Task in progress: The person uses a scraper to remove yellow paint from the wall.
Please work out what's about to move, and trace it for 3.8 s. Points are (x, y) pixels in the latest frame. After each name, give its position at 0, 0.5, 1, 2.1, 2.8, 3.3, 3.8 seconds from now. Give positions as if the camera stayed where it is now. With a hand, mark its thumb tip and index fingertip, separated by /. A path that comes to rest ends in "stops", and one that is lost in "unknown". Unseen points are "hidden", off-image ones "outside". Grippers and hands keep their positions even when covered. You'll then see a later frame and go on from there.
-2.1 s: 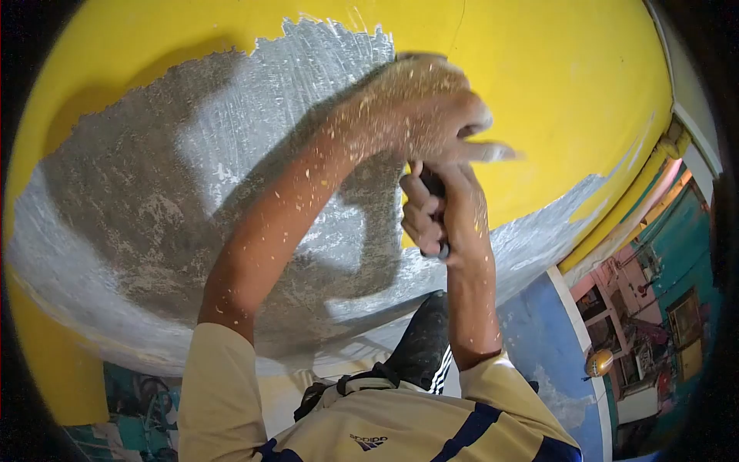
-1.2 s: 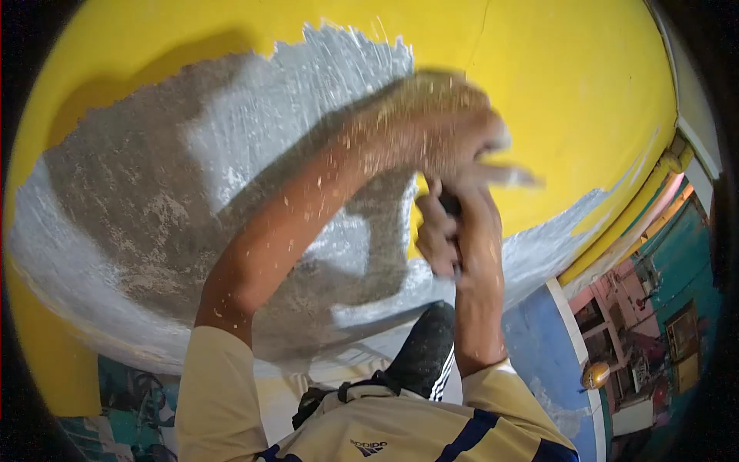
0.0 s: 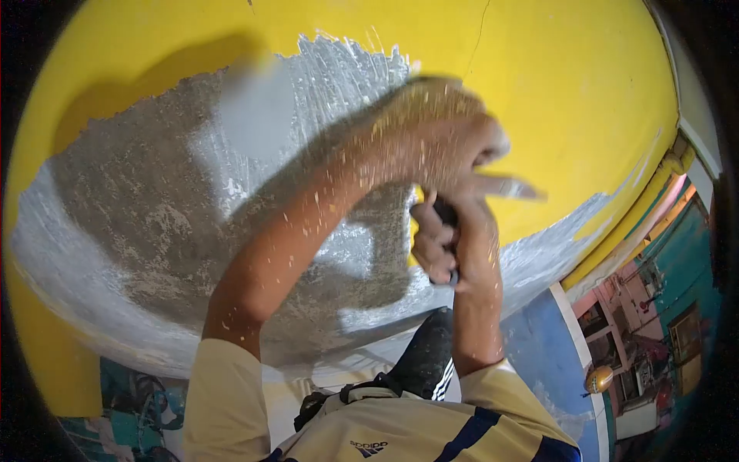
metal paint scraper with black handle: (442, 202) (397, 339) (404, 315) (407, 298) (406, 293) (405, 298) (408, 287)
left hand: (510, 197)/(456, 166) (409, 341)/(402, 336) (375, 325)/(370, 314) (407, 290)/(405, 293) (408, 279)/(409, 280) (406, 283)/(405, 288) (408, 270)/(407, 270)
right hand: (447, 178)/(430, 203) (400, 361)/(400, 360) (427, 321)/(417, 315) (417, 309)/(410, 305) (413, 304)/(405, 302) (413, 307)/(402, 304) (413, 296)/(401, 300)

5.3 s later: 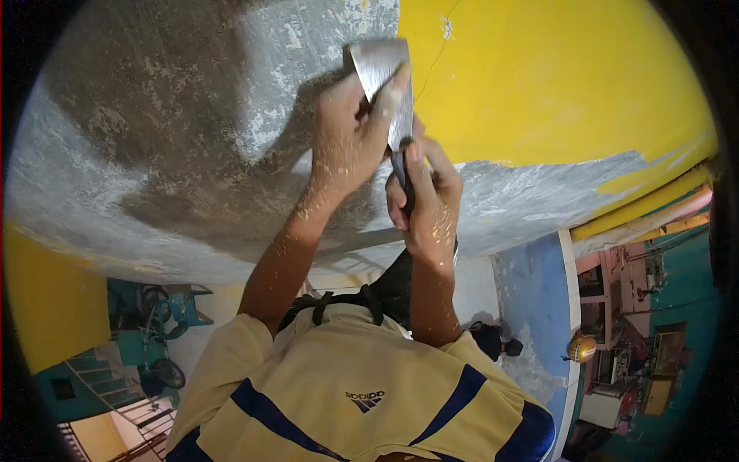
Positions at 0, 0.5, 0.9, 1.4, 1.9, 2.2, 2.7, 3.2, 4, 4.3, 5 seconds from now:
metal paint scraper with black handle: (401, 125) (394, 185) (395, 179) (395, 153) (393, 175) (392, 177) (394, 186) (394, 174) (389, 176) (391, 165) (392, 161)
left hand: (402, 85)/(397, 95) (396, 160)/(399, 157) (396, 154)/(397, 152) (400, 121)/(397, 128) (395, 151)/(402, 148) (394, 144)/(398, 146) (398, 158)/(400, 161) (397, 139)/(399, 136) (393, 140)/(399, 142) (390, 129)/(394, 125) (392, 120)/(396, 120)
right hand: (410, 148)/(393, 142) (399, 202)/(388, 195) (401, 199)/(390, 192) (402, 176)/(392, 164) (398, 200)/(389, 188) (395, 199)/(388, 188) (398, 205)/(391, 194) (398, 192)/(392, 179) (391, 196)/(387, 181) (391, 187)/(385, 175) (389, 185)/(387, 169)

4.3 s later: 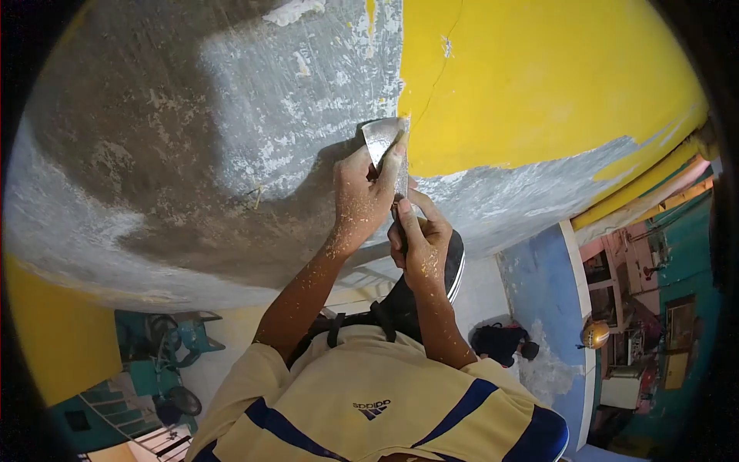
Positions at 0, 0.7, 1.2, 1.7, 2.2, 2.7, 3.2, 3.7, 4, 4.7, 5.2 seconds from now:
metal paint scraper with black handle: (401, 181) (402, 178) (407, 169) (409, 154) (395, 119) (403, 162) (393, 185) (405, 140) (401, 164) (403, 127) (409, 149)
left hand: (398, 147)/(400, 142) (400, 139)/(402, 138) (402, 127)/(403, 133) (407, 107)/(409, 116) (395, 53)/(387, 70) (402, 121)/(407, 120) (392, 147)/(394, 153) (398, 91)/(401, 103) (400, 120)/(402, 116) (400, 77)/(402, 80) (405, 102)/(399, 131)
right hand: (403, 203)/(395, 191) (402, 201)/(397, 186) (407, 189)/(397, 177) (412, 175)/(397, 167) (391, 151)/(392, 122) (407, 187)/(402, 170) (391, 209)/(388, 191) (407, 170)/(400, 149) (401, 192)/(397, 169) (403, 161)/(397, 139) (410, 183)/(401, 163)

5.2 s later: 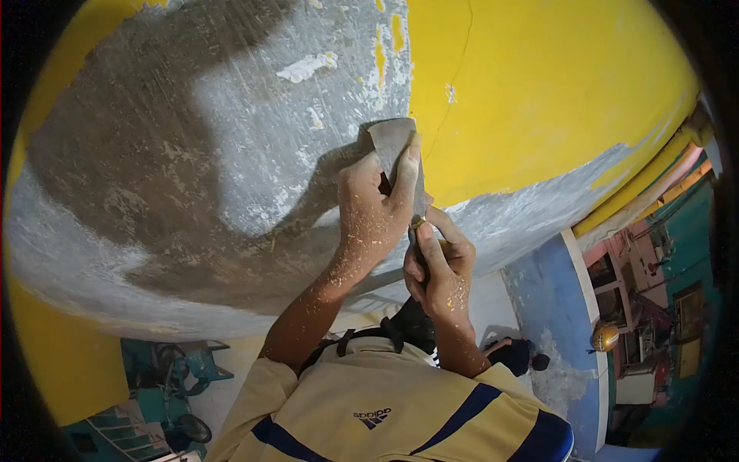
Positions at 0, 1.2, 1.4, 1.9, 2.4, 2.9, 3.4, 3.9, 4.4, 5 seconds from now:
metal paint scraper with black handle: (418, 194) (424, 171) (429, 165) (433, 162) (431, 151) (436, 69) (427, 149) (427, 153) (438, 143) (444, 136)
left hand: (413, 151)/(408, 176) (414, 114)/(413, 139) (418, 107)/(407, 148) (416, 98)/(404, 141) (420, 86)/(407, 128) outside/(410, 29) (415, 86)/(410, 114) (417, 87)/(414, 115) (422, 72)/(411, 121) (427, 60)/(411, 115)
right hand: (421, 226)/(411, 206) (427, 204)/(416, 183) (434, 201)/(422, 179) (436, 196)/(422, 174) (434, 186)/(421, 164) (444, 114)/(422, 100) (437, 181)/(421, 159) (432, 187)/(418, 165) (447, 178)/(430, 155) (455, 170)/(437, 149)

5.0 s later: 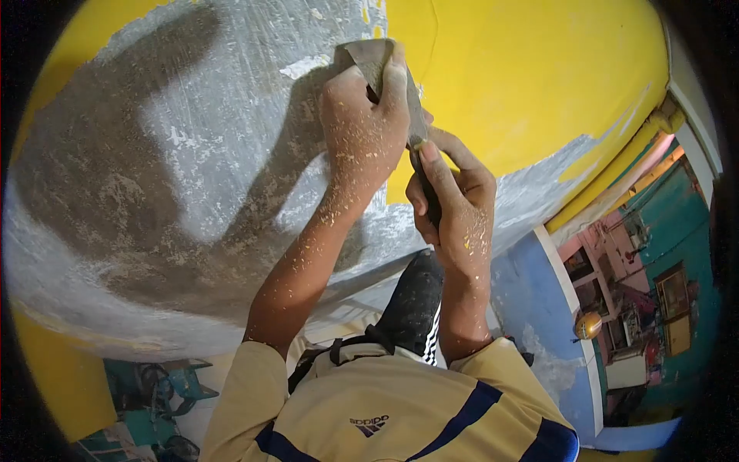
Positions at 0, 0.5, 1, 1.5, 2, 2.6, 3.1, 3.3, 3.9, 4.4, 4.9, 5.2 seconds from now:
metal paint scraper with black handle: (416, 120) (405, 122) (402, 65) (401, 108) (408, 41) (406, 79) (406, 85) (401, 80) (403, 73) (397, 20) (395, 38) (376, 138)
left hand: (402, 61)/(388, 106) (396, 59)/(386, 101) outside/(374, 43) (390, 58)/(386, 81) outside/(379, 22) (394, 17)/(385, 54) (389, 30)/(382, 61) (386, 19)/(380, 53) (390, 9)/(376, 49) outside/(366, 1) outside/(368, 9) (370, 76)/(369, 92)
right hand: (426, 145)/(411, 132) (411, 148)/(395, 133) (416, 90)/(391, 88) (409, 137)/(395, 117) (414, 55)/(392, 40) (414, 100)/(398, 79) (424, 111)/(393, 97) (407, 111)/(390, 91) (411, 97)/(384, 76) (409, 58)/(381, 38) (399, 64)/(371, 46) (381, 165)/(369, 145)

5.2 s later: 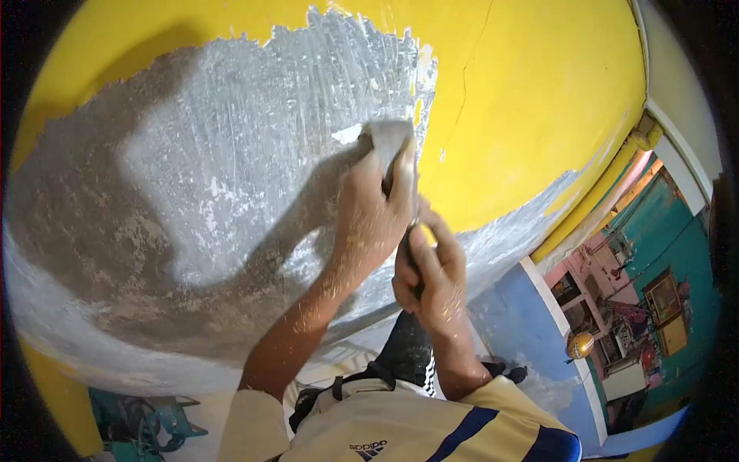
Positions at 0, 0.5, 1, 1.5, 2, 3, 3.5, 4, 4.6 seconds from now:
metal paint scraper with black handle: (413, 203) (422, 182) (424, 198) (408, 219) (426, 165) (436, 154) (407, 221) (402, 238) (482, 200)
left hand: (414, 149)/(405, 159) (425, 134)/(414, 149) (422, 146)/(411, 161) (408, 176)/(398, 193) (420, 106)/(410, 130) (431, 103)/(427, 118) (402, 179)/(402, 179) (402, 202)/(397, 198) (297, 281)/(258, 276)
right hand: (419, 228)/(403, 208) (422, 212)/(410, 188) (429, 219)/(414, 195) (409, 245)/(401, 219) (421, 190)/(406, 166) (436, 180)/(412, 161) (408, 244)/(395, 226) (403, 258)/(391, 239) (475, 224)/(473, 207)

